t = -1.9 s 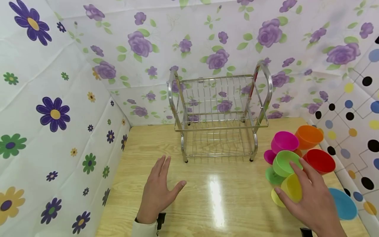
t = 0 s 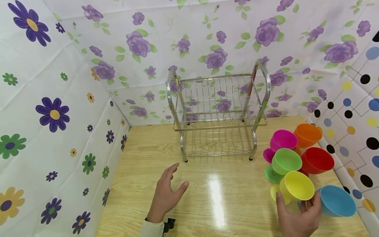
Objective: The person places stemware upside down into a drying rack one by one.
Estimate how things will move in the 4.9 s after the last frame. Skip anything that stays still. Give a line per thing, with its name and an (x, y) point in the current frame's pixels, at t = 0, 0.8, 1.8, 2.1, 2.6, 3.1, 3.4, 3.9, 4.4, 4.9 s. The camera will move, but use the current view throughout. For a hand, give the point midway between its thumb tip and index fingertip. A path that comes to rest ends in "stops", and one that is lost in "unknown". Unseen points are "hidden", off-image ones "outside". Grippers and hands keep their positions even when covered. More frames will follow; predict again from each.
yellow plastic goblet: (294, 188) (296, 188) (245, 182) (232, 183) (216, 183) (212, 181) (211, 176) (208, 169) (215, 173) (216, 174)
left hand: (182, 170) (181, 171) (193, 178) (197, 179) (206, 178) (203, 178) (198, 175) (193, 171) (200, 176) (201, 176)
right hand: (292, 189) (297, 188) (241, 182) (226, 181) (207, 184) (206, 182) (213, 177) (224, 172) (223, 170) (220, 169)

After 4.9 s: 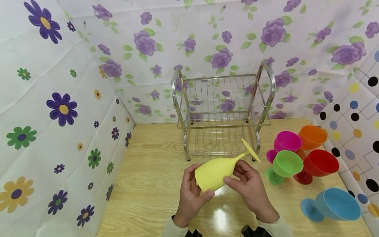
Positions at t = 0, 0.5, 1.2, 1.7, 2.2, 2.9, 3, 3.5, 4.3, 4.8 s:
yellow plastic goblet: (219, 172) (223, 153) (213, 113) (200, 96) (194, 99) (195, 102) stops
left hand: (204, 174) (198, 169) (187, 154) (183, 146) (184, 142) stops
right hand: (223, 168) (226, 150) (211, 113) (198, 94) (192, 97) (192, 101) (192, 101) (217, 102) (290, 143) (315, 158)

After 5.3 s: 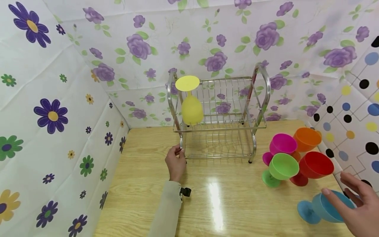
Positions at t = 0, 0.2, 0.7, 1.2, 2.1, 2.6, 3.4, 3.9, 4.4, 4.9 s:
blue plastic goblet: (327, 208) (327, 208) (327, 208) (329, 207) (328, 202) (322, 195) (284, 178) (260, 173) (241, 177) (226, 183)
left hand: (181, 146) (181, 146) (181, 146) (181, 147) (181, 147) (180, 147) (179, 158) (187, 166) (200, 173) (207, 178)
right hand: (331, 176) (337, 183) (334, 197) (333, 202) (327, 199) (320, 190) (285, 172) (264, 168) (241, 172) (223, 180)

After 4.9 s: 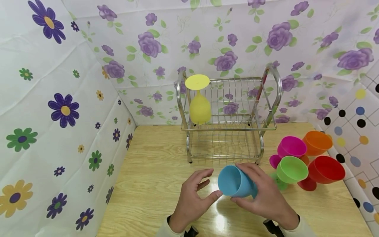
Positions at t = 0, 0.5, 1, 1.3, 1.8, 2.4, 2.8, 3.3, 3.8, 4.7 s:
blue plastic goblet: (239, 183) (233, 189) (234, 188) (233, 187) (232, 181) (229, 172) (231, 172) (239, 178) (239, 174) (243, 144)
left hand: (215, 178) (220, 182) (223, 183) (222, 182) (215, 178) (210, 175) (211, 176) (217, 181) (214, 177) (193, 154)
right hand: (230, 181) (222, 186) (221, 187) (220, 186) (229, 184) (245, 175) (245, 170) (242, 170) (241, 169) (244, 141)

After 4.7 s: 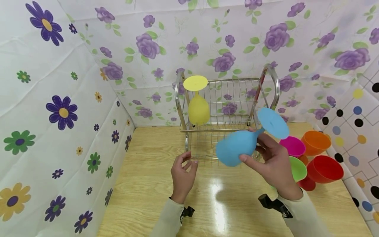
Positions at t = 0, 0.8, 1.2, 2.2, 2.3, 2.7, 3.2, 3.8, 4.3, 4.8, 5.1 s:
blue plastic goblet: (241, 145) (235, 108) (231, 100) (224, 105) stops
left hand: (192, 155) (186, 148) stops
right hand: (242, 142) (235, 107) (229, 98) (221, 104) (221, 104) (230, 102) (269, 121) (298, 147) (301, 162) (299, 168) (295, 169)

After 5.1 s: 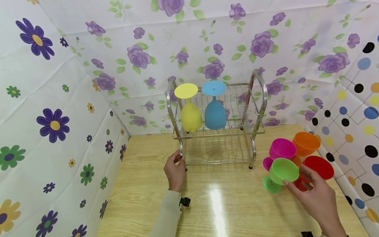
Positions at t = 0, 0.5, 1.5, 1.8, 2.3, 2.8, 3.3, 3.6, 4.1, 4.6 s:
green plastic goblet: (282, 174) (282, 173) (278, 171) (273, 170) (257, 168) (240, 173) (233, 182) (232, 183) (230, 177) (228, 171)
left hand: (181, 152) (181, 152) (180, 154) (181, 157) (195, 165) (215, 172) (221, 177) (221, 179) (215, 174) (209, 171)
right hand: (287, 170) (283, 170) (277, 171) (270, 170) (253, 168) (236, 172) (225, 184) (222, 186) (227, 183) (238, 177)

